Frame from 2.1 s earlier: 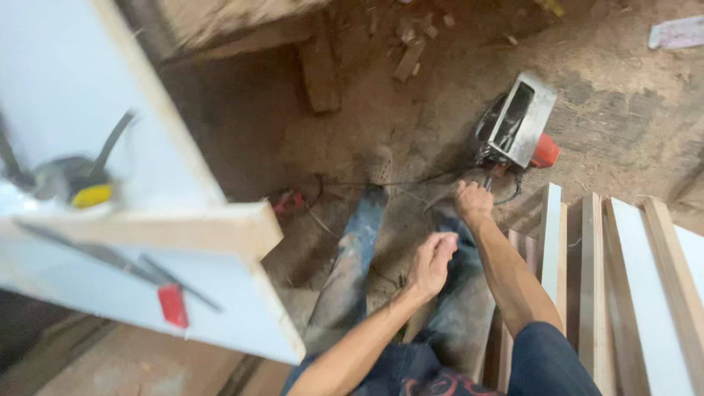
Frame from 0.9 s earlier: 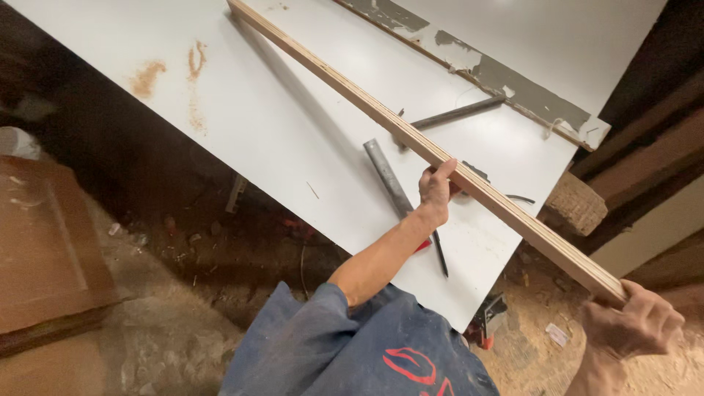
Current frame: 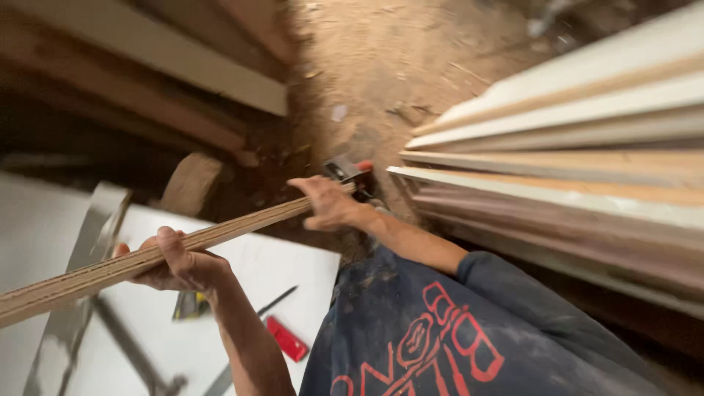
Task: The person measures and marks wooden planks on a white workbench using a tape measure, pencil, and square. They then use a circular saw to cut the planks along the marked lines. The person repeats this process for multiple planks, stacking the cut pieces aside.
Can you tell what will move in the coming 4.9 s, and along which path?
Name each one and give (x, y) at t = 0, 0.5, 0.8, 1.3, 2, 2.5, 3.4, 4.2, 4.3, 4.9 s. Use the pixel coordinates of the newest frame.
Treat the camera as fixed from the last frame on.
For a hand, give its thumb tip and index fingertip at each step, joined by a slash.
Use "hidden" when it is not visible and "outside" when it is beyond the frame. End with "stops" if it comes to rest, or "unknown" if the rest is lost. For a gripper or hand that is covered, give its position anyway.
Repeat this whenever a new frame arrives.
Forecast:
bare wooden plank: (165, 253) (499, 52) (580, 154) (574, 109) (550, 108) (440, 136) stops
grey-white painted plywood plank: (550, 196) (550, 196) (550, 196) (550, 196) (550, 196) (597, 207) outside outside outside outside
left hand: (162, 230)/(117, 243) (425, 163)/(413, 140) (422, 191)/(416, 159) (387, 202)/(379, 191) (369, 188)/(364, 181) (394, 197)/(391, 188) (345, 116)/(328, 107) (203, 302)/(203, 293) (212, 309)/(219, 296) outside
right hand: (310, 224)/(293, 182) (492, 69)/(504, 55) (553, 147)/(556, 150) (516, 118)/(519, 123) (507, 110)/(507, 128) (489, 196)/(497, 187) (300, 108)/(291, 96) (287, 255)/(278, 235) (264, 285)/(246, 269) (253, 259)/(248, 230)

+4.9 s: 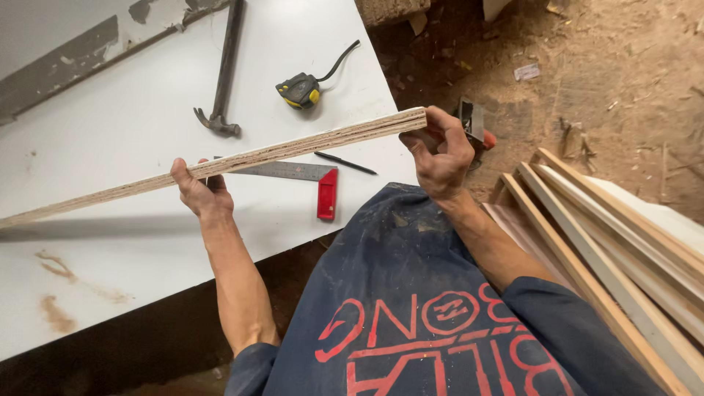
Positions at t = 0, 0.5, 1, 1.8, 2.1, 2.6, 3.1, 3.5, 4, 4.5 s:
grey-white painted plywood plank: (236, 162) (250, 170) (217, 182) (216, 169) (206, 161) (205, 153) (224, 142) (255, 130) (248, 131) (204, 151)
left hand: (173, 163)/(185, 162) (189, 162)/(203, 171) (209, 148)/(230, 162) (246, 136)/(260, 147) (290, 146)/(293, 154) (358, 142)/(346, 114) (357, 123)/(357, 97) (359, 112)/(359, 85) (356, 107)/(338, 88) (309, 133)/(282, 114)
right hand: (401, 137)/(425, 109) (408, 155)/(417, 144) (414, 166)/(419, 157) (424, 125)/(420, 116) (411, 104)/(408, 99) (426, 116)/(421, 113) (368, 177)/(370, 170) (362, 174)/(367, 164) (383, 144)/(384, 139) (303, 100)/(309, 54)

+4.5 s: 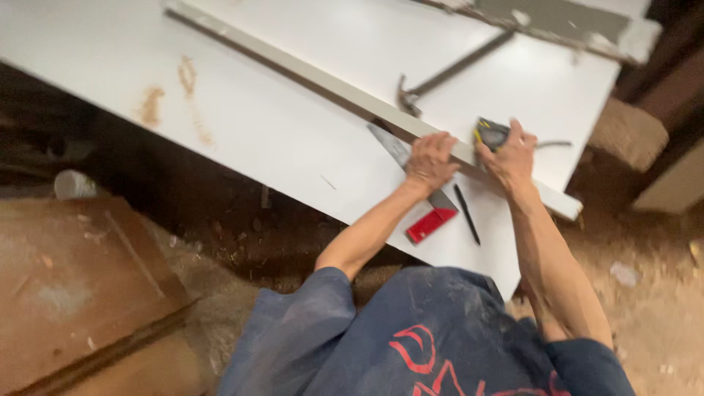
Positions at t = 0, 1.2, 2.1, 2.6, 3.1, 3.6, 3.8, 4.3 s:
red and grey circular saw: (539, 267) (539, 267) (539, 267) (539, 267) (539, 267) (545, 271) (564, 278) (566, 350)
grey-white painted plywood plank: (368, 107) (369, 108) (364, 107) (394, 129) stops
black and yellow tape measure: (492, 135) (508, 126) stops
try square with red handle: (424, 185) (424, 185) (377, 199) (384, 204) stops
left hand: (455, 168)/(452, 139) (461, 158)/(461, 140) (413, 196)/(410, 174) (557, 271)/(570, 264) (517, 325)/(509, 317) (501, 313)/(495, 304) (543, 340)/(542, 333) (525, 212)/(547, 187)
right hand: (478, 144)/(516, 118) (509, 183)/(520, 161) (501, 194)/(514, 174) (563, 285)/(568, 287) (497, 273)/(498, 270) (509, 278)/(514, 275) (537, 288)/(545, 285) (574, 342)/(566, 342)

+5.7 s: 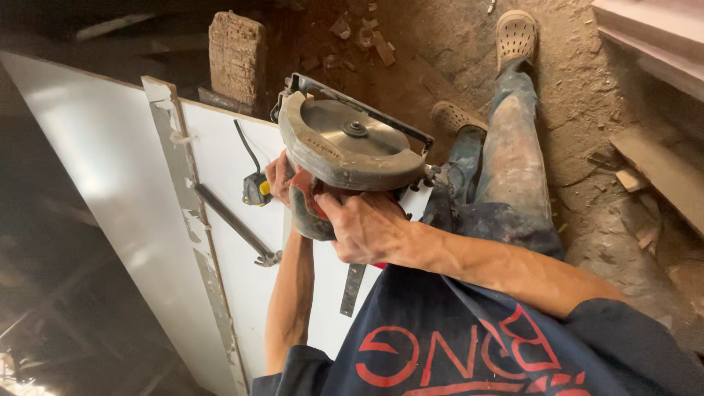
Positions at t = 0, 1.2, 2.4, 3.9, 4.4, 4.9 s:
red and grey circular saw: (350, 148) (341, 143) (329, 135) (318, 136) (299, 124) (386, 51)
grey-white painted plywood plank: (287, 225) (292, 238) (291, 250) (293, 260) (287, 267) (305, 240)
left hand: (303, 157)/(289, 148) (312, 158)/(290, 148) (312, 165)/(298, 154) (318, 164)/(296, 147) (309, 160)/(292, 141) (305, 153)/(280, 152)
right hand: (334, 233)/(324, 198) (329, 227)/(316, 189) (318, 223)/(305, 187) (316, 225)/(301, 181) (295, 206)/(281, 172) (392, 122)/(377, 77)

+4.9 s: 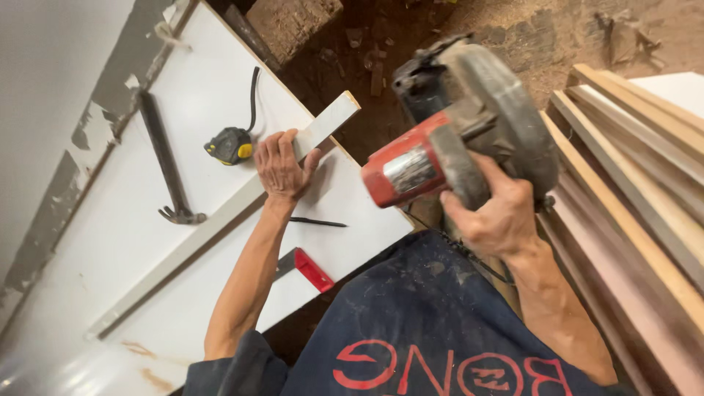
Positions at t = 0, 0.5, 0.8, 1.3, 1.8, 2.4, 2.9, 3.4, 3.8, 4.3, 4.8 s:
red and grey circular saw: (468, 137) (527, 26) (496, 22) (472, 44) (461, 62) stops
grey-white painted plywood plank: (229, 212) (226, 227) (226, 227) (226, 227) (226, 227) (210, 241) (189, 222) (176, 248) (185, 258) (186, 273) (74, 287)
left hand: (315, 148)/(287, 130) (500, 108)/(498, 111) (469, 110)/(467, 113) (470, 119)/(469, 122) (451, 131)/(453, 132) (215, 245)/(226, 241) (114, 300)/(140, 295) (140, 283)/(145, 302) (159, 278)/(164, 295) (191, 283)/(192, 290) (158, 349)/(130, 366)
right hand: (444, 192)/(454, 153) (497, 67)/(498, 44) (474, 61)/(475, 65) (457, 102)/(459, 100) (399, 80)/(388, 84) (358, 157)/(355, 148) (230, 234)/(226, 241) (252, 230)/(246, 245) (267, 260)/(258, 239) (335, 237)/(326, 222) (181, 298)/(173, 260)

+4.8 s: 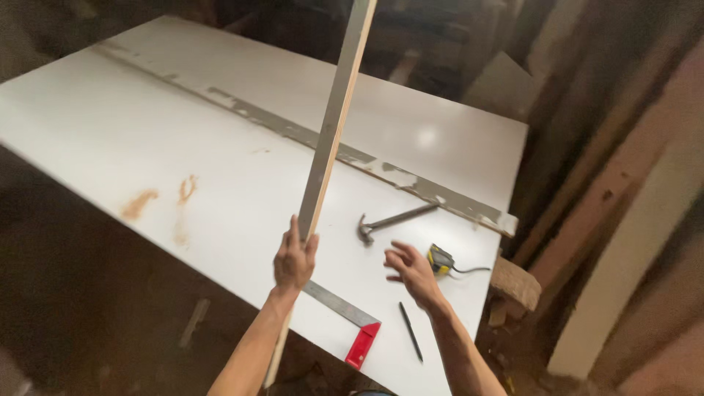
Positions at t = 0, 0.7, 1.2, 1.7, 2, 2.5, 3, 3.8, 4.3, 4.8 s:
grey-white painted plywood plank: (321, 171) (426, 300) (405, 284) (364, 277) (357, 278) (343, 273) (332, 264) (343, 270) stops
black and yellow tape measure: (440, 260) (440, 260) (440, 260) (440, 260) (440, 260) (440, 260) (440, 260) (441, 261) (426, 313) (410, 348)
black pen: (410, 331) (410, 331) (410, 331) (410, 331) (410, 331) (410, 331) (410, 331) (469, 367) (462, 337) (441, 333)
left hand: (316, 236)/(292, 216) (319, 267)/(333, 242) (351, 261)/(369, 250) (322, 255)/(342, 249) (320, 257)/(333, 250) (320, 263)/(337, 253) (351, 285)/(358, 269) (448, 276)/(442, 252) (426, 328)/(422, 301) (392, 340)/(389, 338)
right hand: (390, 256)/(392, 242) (528, 314)/(522, 319) (546, 338)/(549, 338) (529, 347)/(530, 346) (540, 352)/(560, 373) (522, 345)/(533, 372) (486, 345)/(508, 345) (468, 391)/(460, 390) (432, 351)/(459, 326) (410, 349)/(430, 350)

